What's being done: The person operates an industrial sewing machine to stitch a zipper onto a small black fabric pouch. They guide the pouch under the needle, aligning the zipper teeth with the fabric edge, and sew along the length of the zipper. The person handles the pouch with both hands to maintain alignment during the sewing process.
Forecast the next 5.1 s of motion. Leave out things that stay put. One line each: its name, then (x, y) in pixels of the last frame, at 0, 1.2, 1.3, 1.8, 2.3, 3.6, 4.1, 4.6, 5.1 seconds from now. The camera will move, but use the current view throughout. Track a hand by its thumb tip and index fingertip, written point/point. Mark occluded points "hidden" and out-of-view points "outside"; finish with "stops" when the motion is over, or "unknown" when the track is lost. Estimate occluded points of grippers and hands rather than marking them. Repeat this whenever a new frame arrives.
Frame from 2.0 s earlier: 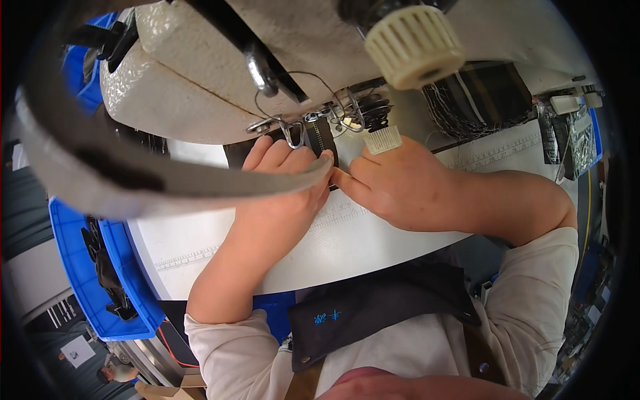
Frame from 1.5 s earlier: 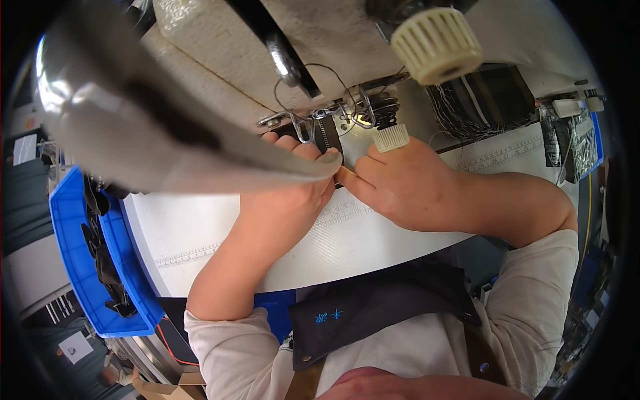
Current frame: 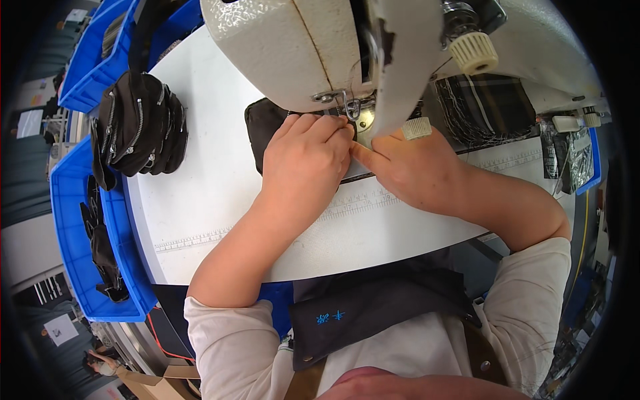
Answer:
black zippered fabric pouch: (290, 136) (292, 130) (293, 132) (303, 132) (309, 137) (288, 133) (299, 138) (297, 135) (295, 134)
left hand: (344, 143)/(348, 127) (318, 132)/(315, 123) (320, 133)/(319, 124) (320, 138)/(325, 118) (329, 145)/(327, 132) (336, 136)/(331, 125) (338, 135)/(332, 126) (336, 137)/(333, 122) (335, 137)/(333, 120)
right hand: (378, 164)/(359, 148) (370, 156)/(349, 137) (370, 156)/(353, 140) (370, 155)/(350, 142) (369, 157)/(359, 147) (375, 156)/(373, 151) (373, 154)/(372, 152) (373, 151)/(372, 148) (372, 147)/(368, 145)

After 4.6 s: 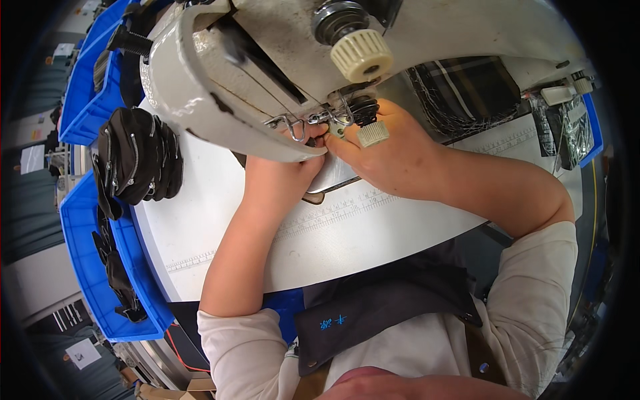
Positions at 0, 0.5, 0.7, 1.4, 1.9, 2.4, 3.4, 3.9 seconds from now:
black zippered fabric pouch: (281, 150) (280, 149) (280, 148) (270, 150) (276, 153) (287, 169) (282, 169) (282, 166)
left hand: (319, 146)/(315, 132) (318, 147)/(314, 130) (318, 146)/(313, 127) (316, 145)/(313, 128) (313, 141)/(307, 132) (297, 143)/(297, 136) (311, 146)/(311, 138) (315, 141)/(313, 131)
right hand: (358, 155)/(356, 152) (356, 151)/(352, 149) (356, 151)/(353, 149) (358, 147)/(355, 146) (353, 151)/(343, 146) (355, 154)/(350, 153) (355, 157)/(353, 154) (356, 161)/(355, 157)

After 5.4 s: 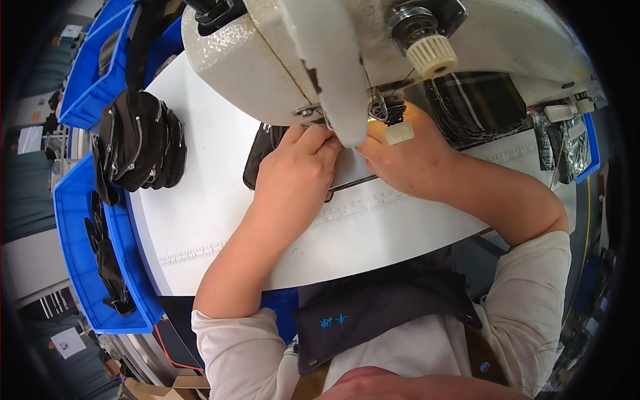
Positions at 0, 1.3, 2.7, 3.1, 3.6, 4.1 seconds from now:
black zippered fabric pouch: (286, 156) (306, 166) (314, 176) (309, 169) (308, 163) (303, 148)
left hand: (327, 158)/(337, 138) (316, 125)/(322, 119) (297, 133)/(290, 119) (274, 123)/(269, 112) (325, 170)/(339, 148) (319, 149)/(331, 128)
right hand: (371, 152)/(371, 152) (358, 168)/(352, 161) (372, 191)/(375, 186) (369, 180)/(360, 168) (372, 182)/(361, 168) (368, 167)/(361, 155)

